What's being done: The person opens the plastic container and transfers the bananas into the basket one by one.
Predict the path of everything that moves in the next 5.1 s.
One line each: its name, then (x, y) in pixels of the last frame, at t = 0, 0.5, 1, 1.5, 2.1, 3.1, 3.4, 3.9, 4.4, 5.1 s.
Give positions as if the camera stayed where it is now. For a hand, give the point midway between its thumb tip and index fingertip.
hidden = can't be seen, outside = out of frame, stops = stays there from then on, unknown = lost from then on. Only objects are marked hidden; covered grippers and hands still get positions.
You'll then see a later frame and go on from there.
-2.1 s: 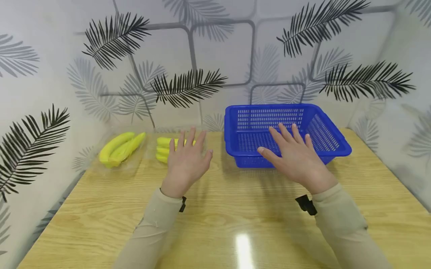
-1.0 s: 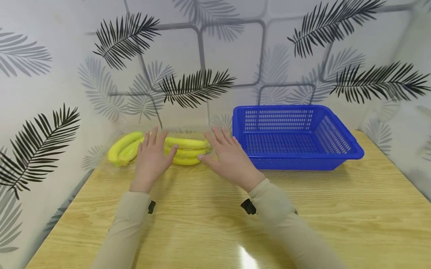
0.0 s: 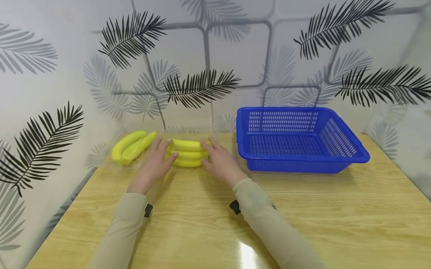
clear plastic clamshell container: (188, 152) (188, 163) (189, 168) (191, 165) (193, 162) (197, 156) stops
bunch of yellow bananas: (188, 151) (188, 164) (189, 168) (189, 165) (191, 163) (197, 157) stops
left hand: (179, 146) (179, 161) (177, 167) (177, 161) (173, 159) (181, 157) stops
right hand: (203, 149) (208, 163) (205, 166) (208, 165) (210, 158) (221, 130) (219, 122) (208, 133) (200, 145) (199, 150)

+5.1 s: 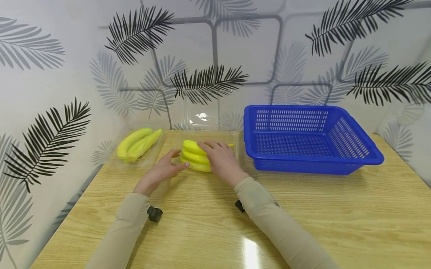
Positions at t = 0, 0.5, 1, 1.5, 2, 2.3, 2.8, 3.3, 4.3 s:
bunch of yellow bananas: (201, 155) (200, 153) (202, 139) (216, 128) (245, 124) (263, 125) (291, 131) (291, 138) (288, 146)
right hand: (205, 148) (208, 148) (213, 133) (229, 123) (255, 120) (272, 121) (297, 126) (295, 131) (290, 141)

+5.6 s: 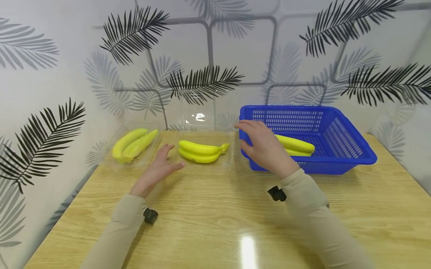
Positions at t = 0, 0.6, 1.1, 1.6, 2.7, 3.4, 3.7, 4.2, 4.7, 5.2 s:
bunch of yellow bananas: (201, 152) (201, 152) (197, 155) (199, 154) (208, 129) (252, 128) (278, 130) (285, 138) (285, 144) (285, 145)
right hand: (236, 134) (207, 149) (204, 154) (205, 150) (217, 128) (257, 127) (279, 130) (287, 136) (285, 144) (285, 144)

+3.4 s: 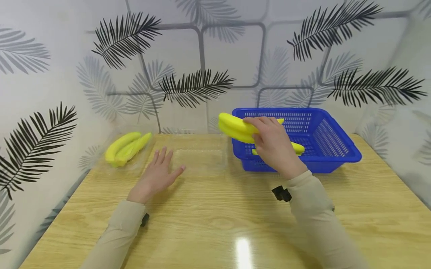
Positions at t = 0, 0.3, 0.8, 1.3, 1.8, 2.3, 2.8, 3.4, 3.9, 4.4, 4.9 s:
bunch of yellow bananas: (242, 129) (266, 131) (274, 138) (273, 143) (274, 144) (278, 139) stops
clear plastic clamshell container: (127, 150) (127, 150) (127, 150) (127, 150) (127, 150) (127, 150) (127, 150) (127, 150) (127, 150) (127, 152) (127, 162)
bunch of yellow bananas: (127, 149) (127, 149) (127, 149) (127, 149) (127, 149) (127, 149) (127, 149) (127, 149) (127, 149) (125, 152) (124, 161)
right hand: (248, 129) (269, 130) (277, 137) (276, 144) (276, 145) (275, 142) (267, 139) (233, 142) (205, 150) (192, 156) (153, 170)

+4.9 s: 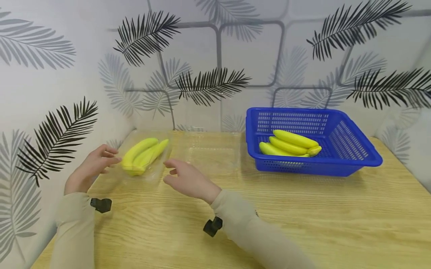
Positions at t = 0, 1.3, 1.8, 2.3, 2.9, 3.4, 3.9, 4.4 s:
clear plastic clamshell container: (144, 157) (164, 139) (211, 141) (246, 149) (258, 191) (263, 209) stops
bunch of yellow bananas: (143, 156) (164, 139) (210, 139) (250, 147) (264, 185) (264, 205) (266, 204) (275, 198)
left hand: (129, 153) (147, 135) (188, 133) (218, 141) (227, 169) (236, 185) (236, 183) (235, 187)
right hand: (169, 166) (186, 138) (234, 134) (269, 138) (281, 174) (283, 193) (285, 194) (261, 220)

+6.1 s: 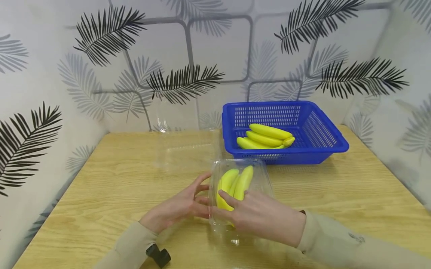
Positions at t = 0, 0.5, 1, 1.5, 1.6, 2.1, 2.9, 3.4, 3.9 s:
right hand: (223, 207) (226, 201) (238, 208) (266, 188) (278, 184) (322, 182) (323, 209) (318, 211) (315, 204)

